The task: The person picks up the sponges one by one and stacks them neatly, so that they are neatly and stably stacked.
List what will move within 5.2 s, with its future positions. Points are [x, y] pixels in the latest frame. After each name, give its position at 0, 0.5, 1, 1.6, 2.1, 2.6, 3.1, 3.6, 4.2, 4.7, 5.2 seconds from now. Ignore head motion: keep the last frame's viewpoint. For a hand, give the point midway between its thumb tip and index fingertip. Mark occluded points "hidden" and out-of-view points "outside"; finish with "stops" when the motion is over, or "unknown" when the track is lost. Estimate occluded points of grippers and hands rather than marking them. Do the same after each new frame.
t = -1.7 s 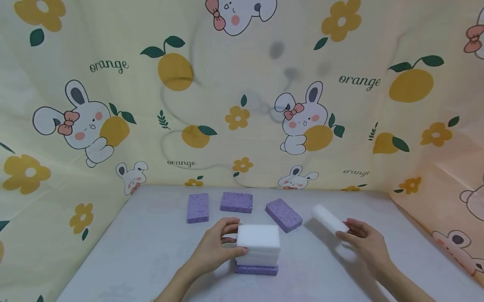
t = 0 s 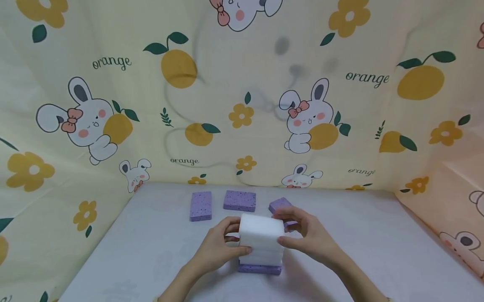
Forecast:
white sponge: [262, 228] [262, 230] [267, 228] [273, 229] [286, 236] stops
purple sponge: [201, 206] [201, 206] [201, 206] [201, 206] [201, 206] [203, 203] [200, 205] [202, 208] [201, 206] [216, 194] [257, 202]
left hand: [253, 233] [252, 233] [253, 232] [247, 232] [200, 202] [204, 205] [198, 209] [196, 211] [192, 208] [204, 198] [240, 200]

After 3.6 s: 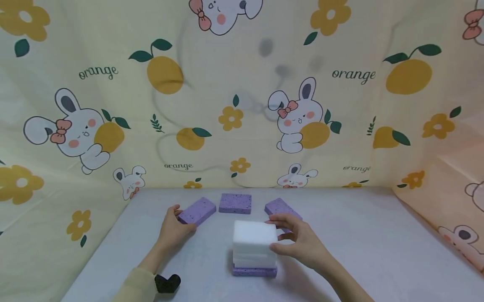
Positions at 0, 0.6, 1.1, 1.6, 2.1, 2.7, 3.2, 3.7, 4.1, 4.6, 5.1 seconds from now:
purple sponge: [197, 212] [195, 210] [207, 198] [246, 204] [256, 220] [257, 225] stops
left hand: [191, 215] [186, 212] [196, 202] [229, 203] [241, 215] [241, 217] stops
right hand: [274, 231] [274, 231] [274, 231] [274, 232] [274, 232] [275, 228] [275, 230] [275, 230] [275, 232] [275, 231] [296, 209]

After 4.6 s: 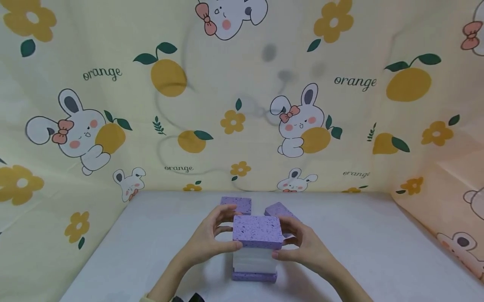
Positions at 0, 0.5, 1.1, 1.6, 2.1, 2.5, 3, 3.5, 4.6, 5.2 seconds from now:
purple sponge: [280, 211] [280, 211] [280, 211] [285, 218] [285, 217] [288, 218] [291, 217] [299, 202] [260, 215] [258, 220]
right hand: [277, 235] [297, 213] [304, 215] [298, 218] [297, 223] [300, 224] [307, 220] [317, 208] [285, 212] [281, 213]

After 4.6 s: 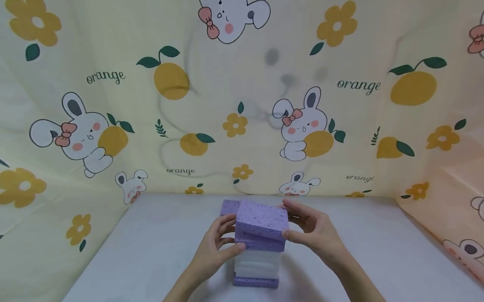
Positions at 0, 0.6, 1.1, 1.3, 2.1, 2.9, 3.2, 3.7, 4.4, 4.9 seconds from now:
purple sponge: [262, 220] [260, 225] [261, 226] [260, 226] [261, 228] [260, 232] stops
left hand: [244, 228] [245, 228] [245, 228] [245, 228] [243, 229] [214, 207] [216, 206] [230, 206] [228, 206] [226, 205]

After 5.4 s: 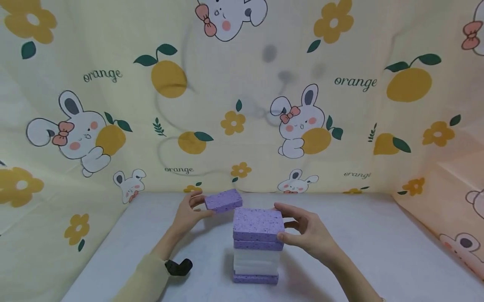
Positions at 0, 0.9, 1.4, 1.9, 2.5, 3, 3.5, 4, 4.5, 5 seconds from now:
purple sponge: [224, 200] [227, 185] [263, 212] [263, 211] [256, 211] [258, 215] stops
left hand: [213, 201] [209, 187] [242, 208] [244, 207] [238, 205] [240, 207] [240, 209] [242, 210] stops

